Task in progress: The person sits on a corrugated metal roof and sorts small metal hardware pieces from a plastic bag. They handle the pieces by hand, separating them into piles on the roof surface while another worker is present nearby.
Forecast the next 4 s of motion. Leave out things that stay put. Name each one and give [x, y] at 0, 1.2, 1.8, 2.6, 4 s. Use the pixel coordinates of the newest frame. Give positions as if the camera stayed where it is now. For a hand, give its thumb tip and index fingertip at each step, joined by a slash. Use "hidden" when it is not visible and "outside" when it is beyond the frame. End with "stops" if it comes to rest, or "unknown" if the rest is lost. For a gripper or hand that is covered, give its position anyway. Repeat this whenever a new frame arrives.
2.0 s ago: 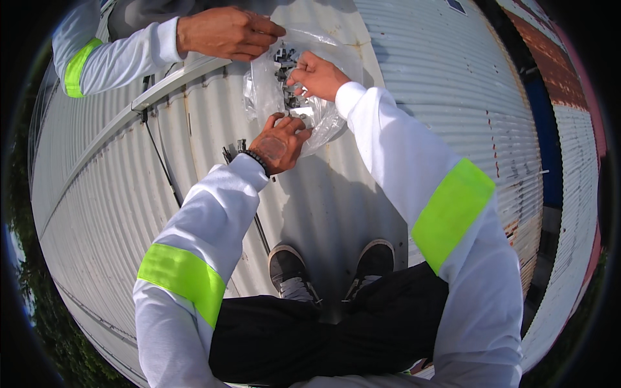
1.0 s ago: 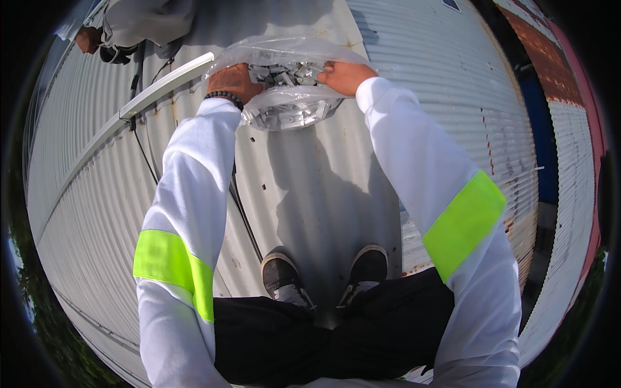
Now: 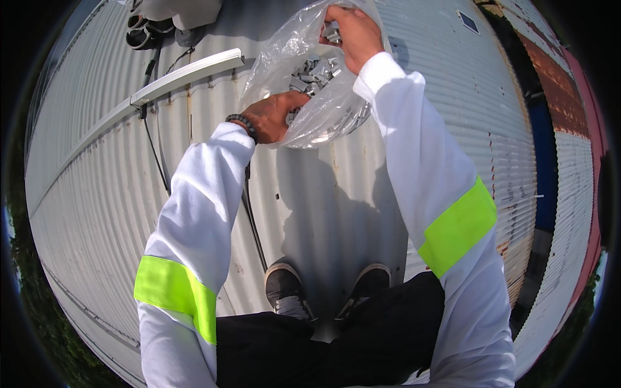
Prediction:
clear plastic bag of metal clamps: [309, 82] [306, 85] [311, 81] [317, 83] [337, 100]
handful of aluminium clamps: [331, 34] [316, 60] hidden hidden [362, 59]
left hand: [303, 134]/[313, 105] [289, 74]/[269, 64] [291, 43]/[294, 43] [299, 61]/[293, 51] [319, 19]/[319, 18]
right hand: [322, 9]/[323, 5] [315, 54]/[317, 53] [316, 74]/[320, 76] [347, 111]/[337, 92] [388, 32]/[362, 39]

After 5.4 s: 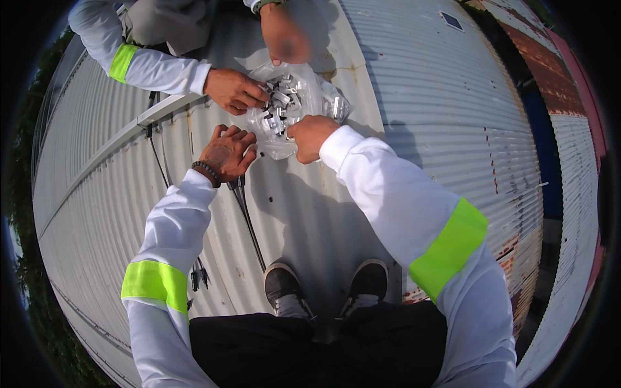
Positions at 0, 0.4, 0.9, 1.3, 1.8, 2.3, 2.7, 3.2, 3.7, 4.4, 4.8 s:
clear plastic bag of metal clamps: [293, 107] [283, 112] [291, 109] [294, 108] [292, 112] [305, 100] [306, 99] [299, 101] [298, 99] [296, 100] [290, 100]
left hand: [251, 149]/[252, 140] [252, 153]/[250, 136] [249, 149]/[250, 141] [247, 165]/[249, 149] [283, 178]/[281, 155] [294, 133]/[296, 106] [293, 138]/[297, 109] [242, 114]/[247, 94] [277, 117]/[261, 88] [271, 127]/[257, 98] [272, 174]/[279, 146]
right hand: [311, 153]/[296, 137] [309, 163]/[286, 139] [309, 159]/[292, 141] [313, 157]/[297, 140] [339, 149]/[315, 133] [350, 153]/[332, 133] [336, 155]/[325, 137] [339, 157]/[327, 137] stops

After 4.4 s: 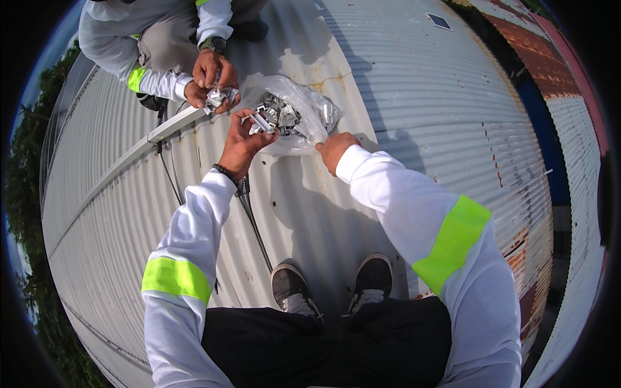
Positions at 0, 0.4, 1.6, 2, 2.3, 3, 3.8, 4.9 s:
clear plastic bag of metal clamps: [291, 114] [285, 115] [280, 117] [280, 117] [277, 122] [275, 119] [285, 126] [287, 123]
handful of aluminium clamps: hidden hidden [275, 162] [254, 201] [264, 199] [280, 185] [282, 181] [226, 209]
left hand: [268, 138]/[254, 113] [273, 182]/[278, 156] [256, 149]/[303, 156] [231, 181]/[258, 175] [253, 177]/[268, 178] [276, 162]/[281, 147] [277, 159]/[284, 158] [212, 192]/[228, 191]
right hand: [337, 164]/[324, 146] [338, 164]/[325, 147] [275, 177]/[271, 150] [259, 207]/[245, 181] [296, 144]/[288, 126] [330, 145]/[325, 138] [326, 163]/[308, 144] [312, 188]/[305, 170]

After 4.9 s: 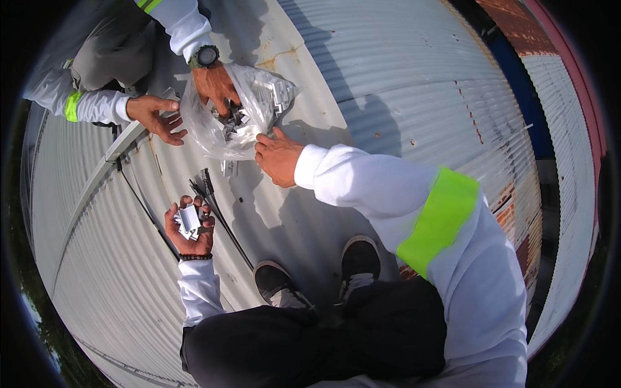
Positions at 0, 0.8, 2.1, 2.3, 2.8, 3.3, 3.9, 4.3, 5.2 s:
clear plastic bag of metal clamps: [238, 112] [218, 117] [222, 106] [220, 108] [202, 119] [221, 112] [216, 101] [218, 104] [226, 106]
handful of aluminium clamps: [189, 220] [295, 371] hidden hidden hidden hidden hidden hidden hidden
left hand: [171, 205]/[187, 200] [286, 366]/[291, 364] [263, 368]/[267, 370] [264, 367]/[267, 369] [182, 261]/[172, 249] [217, 152]/[211, 143] [220, 119]/[215, 103] [213, 121]/[209, 111] [222, 90]/[215, 90]
right hand: [277, 177]/[267, 158] [274, 144]/[259, 133] [283, 163]/[274, 150] [281, 158]/[276, 149] [239, 108]/[237, 109] [228, 119]/[230, 103] [221, 70]/[223, 66] [223, 88]/[220, 77] [214, 41]/[212, 43]

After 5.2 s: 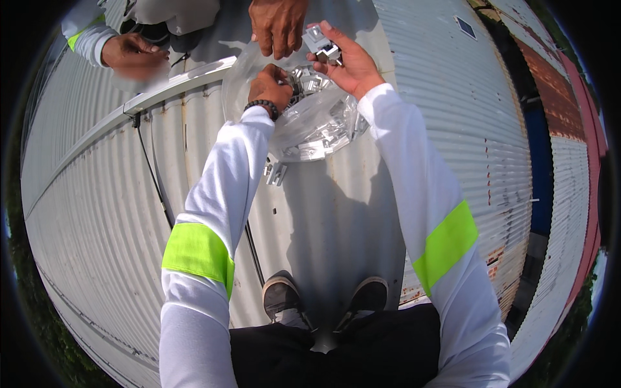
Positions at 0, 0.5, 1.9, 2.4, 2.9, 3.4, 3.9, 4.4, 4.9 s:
handful of aluminium clamps: [322, 46] [295, 72] [284, 102] [257, 133] [254, 217] [215, 209] [180, 345] [249, 387] [268, 370]
small aluminium clamp: hidden hidden hidden hidden hidden [301, 304] [309, 248] hidden hidden
left hand: [291, 83]/[281, 78] [292, 88]/[282, 73] [275, 99]/[276, 96] [205, 103]/[255, 103] [220, 201]/[252, 174] [178, 216]/[201, 184] [169, 353]/[170, 334] outside/[241, 382] [272, 375]/[267, 362]
right hand: [321, 30]/[312, 29] [309, 80]/[309, 74] [295, 115]/[292, 90] [270, 148]/[260, 113] [234, 231]/[224, 200] [260, 246]/[222, 197] [321, 252]/[301, 244] [334, 245]/[322, 242] [334, 240]/[321, 238]

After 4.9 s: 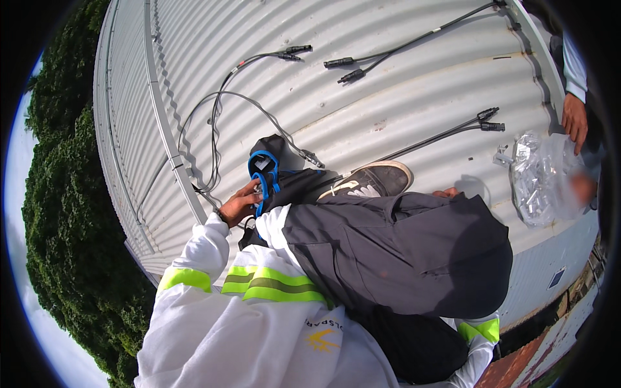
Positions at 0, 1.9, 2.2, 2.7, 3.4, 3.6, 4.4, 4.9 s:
clear plastic bag of metal clamps: [547, 179] [547, 179] [547, 179] [547, 179] [546, 176] [555, 176] [550, 166] [548, 176]
small aluminium clamp: [503, 157] [489, 156] [482, 157] stops
small aluminium clamp: hidden [442, 79] [438, 70] [235, 109] hidden hidden hidden hidden
left hand: [257, 199]/[264, 184] [290, 146]/[288, 134] [436, 82]/[429, 59] [238, 111]/[241, 103] [243, 156]/[243, 153] [256, 162]/[252, 155] [255, 165]/[258, 151] [378, 137]/[387, 123]
right hand: [446, 215]/[443, 202] [492, 176]/[495, 158] [486, 184]/[491, 176] [531, 195]/[536, 193] [543, 202]/[551, 195] [543, 192]/[549, 189] [532, 191]/[546, 181] [517, 206]/[522, 201]

